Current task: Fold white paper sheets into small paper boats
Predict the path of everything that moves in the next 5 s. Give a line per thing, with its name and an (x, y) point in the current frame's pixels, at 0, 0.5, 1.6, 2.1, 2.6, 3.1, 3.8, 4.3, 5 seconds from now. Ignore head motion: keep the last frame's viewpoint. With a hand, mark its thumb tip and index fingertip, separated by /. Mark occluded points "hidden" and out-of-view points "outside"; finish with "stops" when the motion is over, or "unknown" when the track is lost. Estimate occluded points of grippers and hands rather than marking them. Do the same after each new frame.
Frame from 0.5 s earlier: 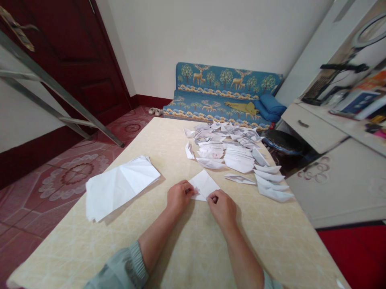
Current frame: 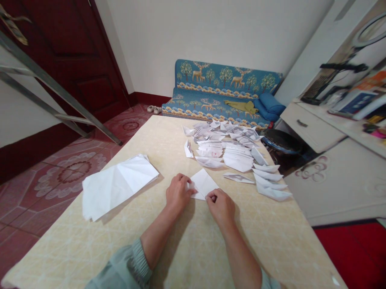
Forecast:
folded white paper sheet: (203, 185) (202, 184) (201, 192) (201, 189) (197, 183) (205, 189) (205, 185) (203, 181) (209, 209)
left hand: (195, 190)/(191, 184) (195, 191)/(188, 186) (205, 193)/(203, 190) (203, 192)/(203, 195) (200, 187)/(200, 191) (204, 193)/(202, 192) (185, 177)/(183, 173) (195, 185)/(198, 184) (204, 195)/(204, 190)
right hand: (212, 198)/(210, 199) (211, 197)/(209, 199) (210, 189)/(211, 197) (215, 187)/(215, 197) (200, 196)/(202, 198) (213, 189)/(215, 192) (203, 193)/(204, 191) (209, 190)/(206, 189) (216, 190)/(216, 189)

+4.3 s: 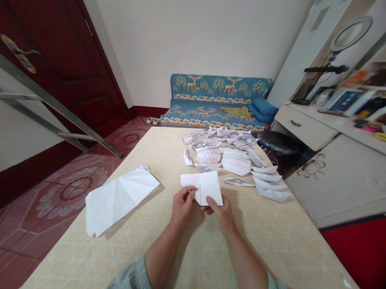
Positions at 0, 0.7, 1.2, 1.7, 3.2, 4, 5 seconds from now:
folded white paper sheet: (203, 188) (210, 216) (210, 212) (212, 209) (198, 207) (202, 209) (203, 208)
left hand: (195, 192)/(198, 191) (204, 202)/(204, 197) (201, 198)/(201, 198) (202, 200)/(202, 196) (193, 197)/(190, 183) (197, 200)/(201, 200) (201, 203)/(205, 198)
right hand: (209, 196)/(206, 195) (216, 195)/(216, 194) (216, 195)/(221, 187) (220, 192)/(226, 183) (211, 203)/(203, 196) (208, 205)/(205, 195) (209, 197)/(203, 195)

